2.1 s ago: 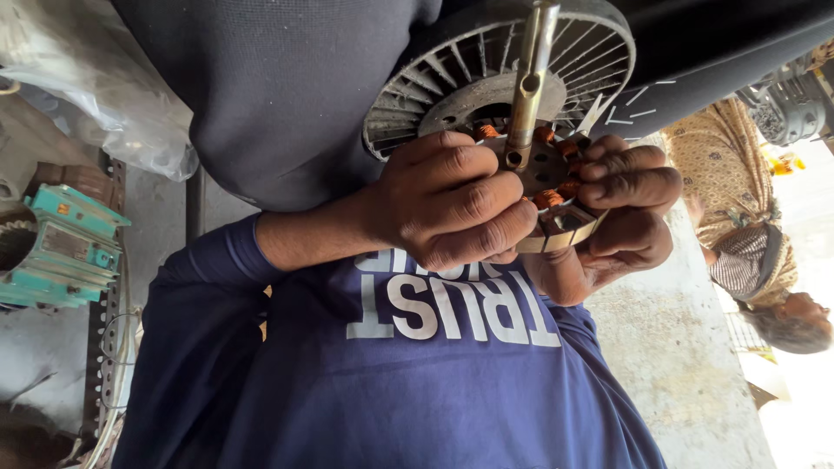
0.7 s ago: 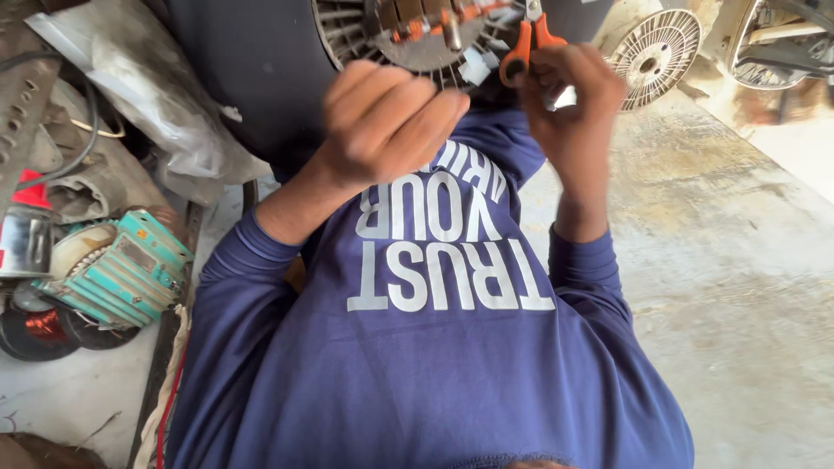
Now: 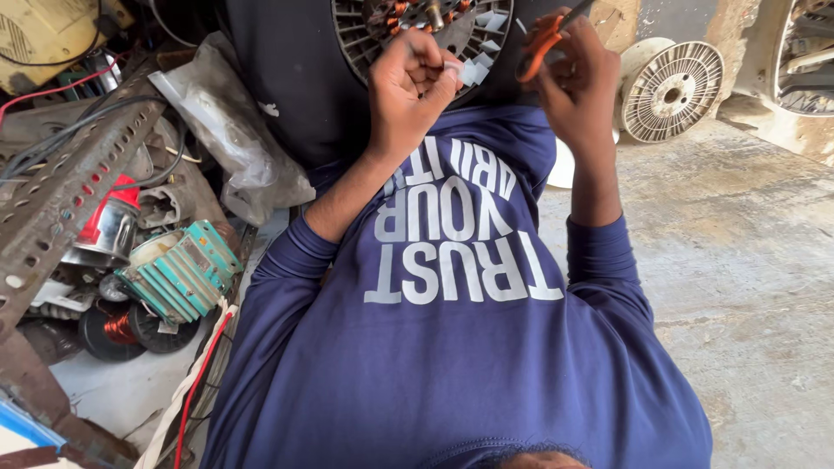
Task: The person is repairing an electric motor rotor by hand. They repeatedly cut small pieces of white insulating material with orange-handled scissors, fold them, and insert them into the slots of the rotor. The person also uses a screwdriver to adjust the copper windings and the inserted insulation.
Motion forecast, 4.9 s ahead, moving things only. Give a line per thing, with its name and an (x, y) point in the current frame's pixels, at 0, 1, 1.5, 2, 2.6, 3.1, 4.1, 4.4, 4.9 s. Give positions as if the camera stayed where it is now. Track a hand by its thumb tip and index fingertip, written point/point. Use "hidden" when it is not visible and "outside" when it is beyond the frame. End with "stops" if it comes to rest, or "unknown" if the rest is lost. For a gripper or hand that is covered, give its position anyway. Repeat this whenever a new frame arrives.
orange-handled scissors: (553, 31) (477, 114) (481, 116) (479, 108) (471, 108) (465, 107) (467, 109) (498, 71) (504, 31)
small white insulation piece: (453, 68) (455, 73) (460, 71) (451, 68) (450, 64) (445, 61) (443, 65) (451, 70) (445, 86)
left hand: (453, 70)/(441, 67) (451, 77)/(450, 70) (454, 76)/(453, 69) (448, 72)/(445, 58) (444, 70)/(447, 68) (440, 67)/(439, 63) (438, 73)/(437, 69) (443, 77)/(443, 70) (442, 93)/(435, 79)
right hand: (537, 64)/(548, 22) (458, 160)/(461, 117) (466, 161)/(466, 118) (466, 143)/(475, 118) (456, 149)/(465, 117) (448, 146)/(456, 116) (448, 150)/(473, 135) (471, 107)/(498, 89) (508, 65)/(523, 57)

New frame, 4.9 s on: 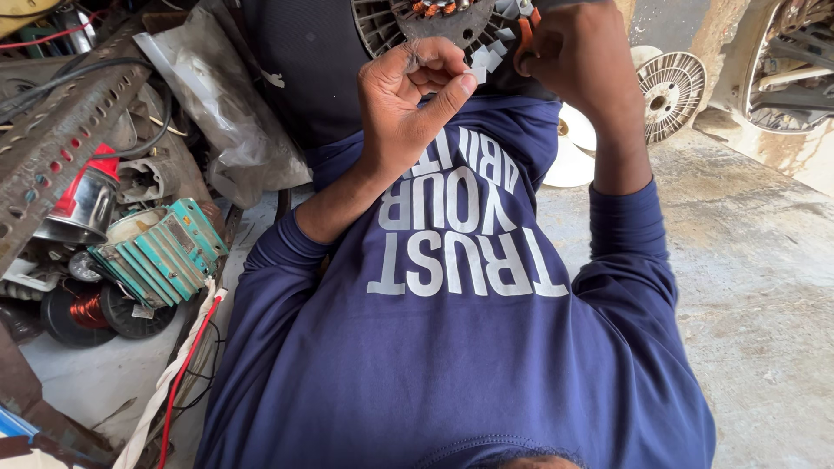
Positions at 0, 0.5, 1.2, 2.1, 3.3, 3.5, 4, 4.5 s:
motor rotor with copper windings and shaft: (440, 5) (440, 5) (440, 5) (440, 5) (440, 5) (440, 5) (470, 11) (470, 18)
orange-handled scissors: (526, 21) (551, 16) stops
small white insulation piece: (470, 73) (497, 97) (496, 97) (507, 99) (517, 90) (511, 91) (506, 33) (487, 40)
left hand: (467, 80)/(462, 64) (492, 95)/(478, 67) (492, 98)/(481, 69) (510, 104)/(497, 95) (518, 89)/(504, 92) (518, 88)/(508, 79) (472, 32)/outside (462, 49)/(460, 14)
right hand: (526, 57)/(543, 51) (516, 89)/(506, 85) (490, 113)/(501, 85) (506, 92)/(571, 65) (514, 98)/(520, 85) (507, 94)/(515, 78) (519, 26)/(519, 36) (494, 34)/(496, 36)

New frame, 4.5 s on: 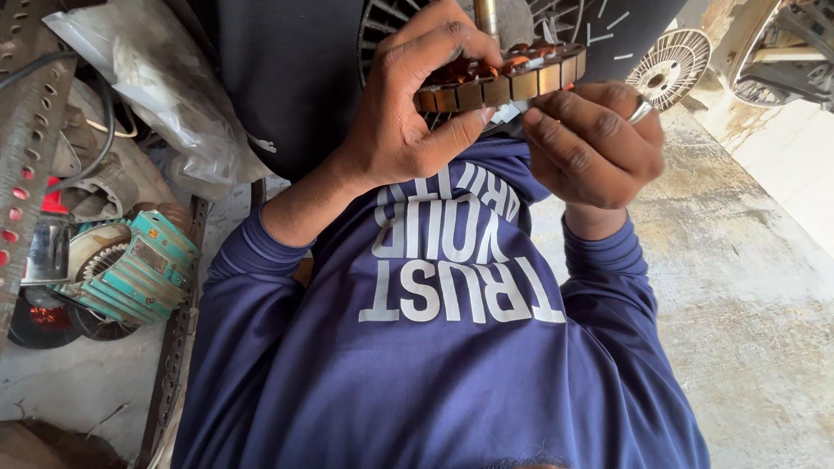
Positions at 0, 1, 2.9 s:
motor rotor with copper windings and shaft: (502, 78) (503, 74) (503, 164)
small white insulation piece: (517, 108) (504, 101) (487, 186)
left hand: (487, 112)/(491, 74) (498, 102)/(501, 68) (494, 198)/(477, 146)
right hand: (527, 101)/(529, 108) (522, 95)/(513, 102) outside

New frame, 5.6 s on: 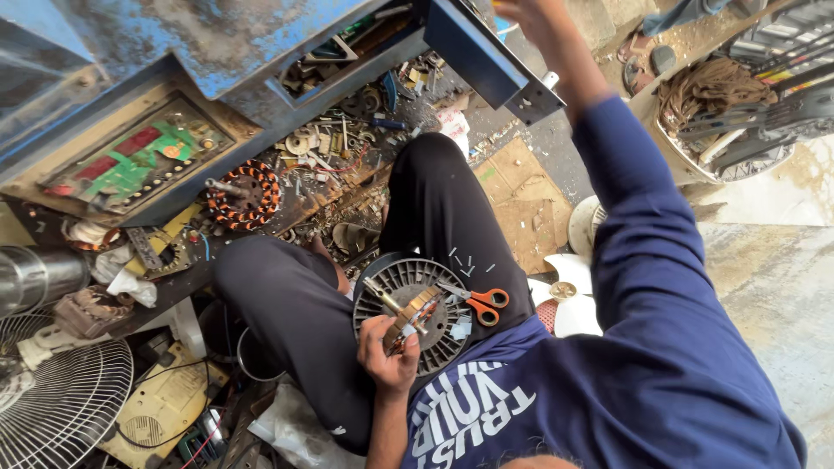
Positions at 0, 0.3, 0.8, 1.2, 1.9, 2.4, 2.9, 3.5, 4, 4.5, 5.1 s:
motor rotor with copper windings and shaft: (412, 318) (413, 310) (413, 309) (362, 320) (337, 308) (340, 295) (337, 297) (337, 301) (336, 297) stops
small white insulation piece: (408, 331) (414, 320) (416, 318) (374, 322) (370, 318) hidden hidden hidden hidden hidden hidden
blue metal cabinet door: (482, 55) (445, 69) (341, 49) hidden hidden hidden hidden hidden hidden hidden hidden
left hand: (415, 335)/(394, 321) (419, 325)/(398, 312) (418, 320)/(397, 307) (380, 324)/(361, 316) (374, 320)/(346, 310) (370, 321)/(357, 306) (372, 319)/(359, 310) (371, 321)/(359, 310) (372, 316)/(356, 305) (372, 312)/(355, 303) (371, 305)/(361, 296)
right hand: outside (480, 105)/(473, 103) (309, 83)/(313, 52) (379, 330)/(375, 303) (377, 316)/(376, 293) (387, 326)/(393, 309) (381, 326)/(384, 308) (380, 313)/(393, 306) (382, 305)/(392, 298) (375, 304)/(395, 296) (376, 299)/(395, 290)

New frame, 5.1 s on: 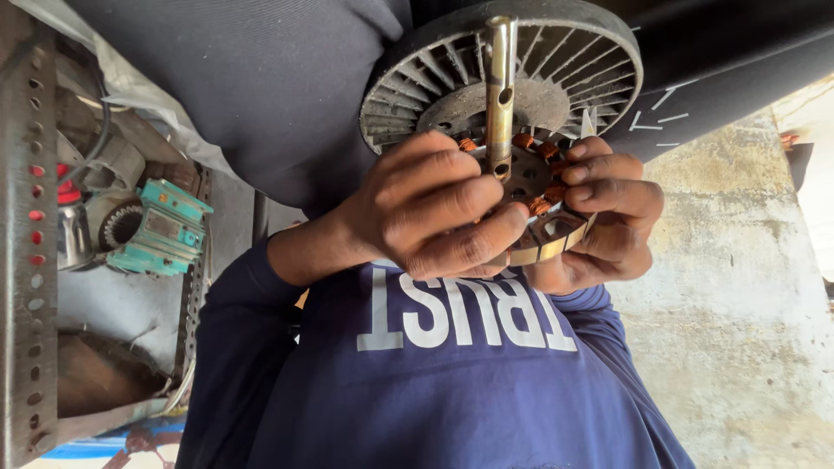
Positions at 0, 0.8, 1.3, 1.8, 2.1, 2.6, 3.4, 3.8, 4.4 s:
motor rotor with copper windings and shaft: (515, 195) (543, 244) stops
orange-handled scissors: (589, 126) (589, 126) (589, 126) (635, 46) (644, 111) (512, 175) (526, 196) (519, 201) (521, 228)
small white insulation piece: hidden hidden (526, 263) (465, 253) (490, 274) (509, 291) (509, 303) (508, 280) (515, 293)
left hand: (515, 239)/(522, 213) (534, 292)/(518, 291) (516, 283)/(503, 275) (463, 257)/(466, 243) (483, 276)/(487, 262) (497, 292)/(500, 283) (500, 307)/(502, 296) (496, 279)/(497, 275) (508, 295)/(506, 290)
right hand: (530, 230)/(562, 229) (602, 183)/(617, 182) (554, 250)/(562, 246) (615, 188)/(657, 181) (598, 256)/(644, 233) (470, 314)/(492, 269) (481, 310)/(507, 293) (474, 304)/(507, 282) (478, 312)/(505, 274)

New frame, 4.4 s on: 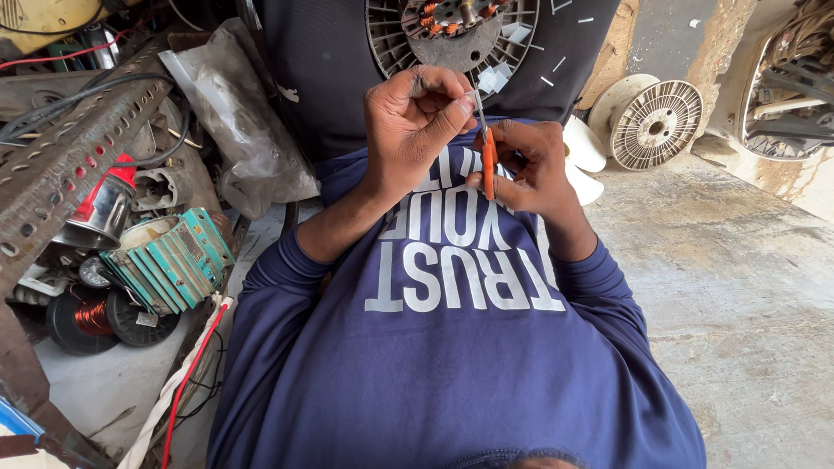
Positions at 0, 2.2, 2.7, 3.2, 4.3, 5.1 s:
orange-handled scissors: (487, 138) (560, 191) stops
small white insulation piece: (470, 95) outside outside outside (398, 117) (396, 112)
left hand: (467, 100)/(464, 95) outside outside outside (384, 117)/(380, 116) (390, 113)/(390, 112)

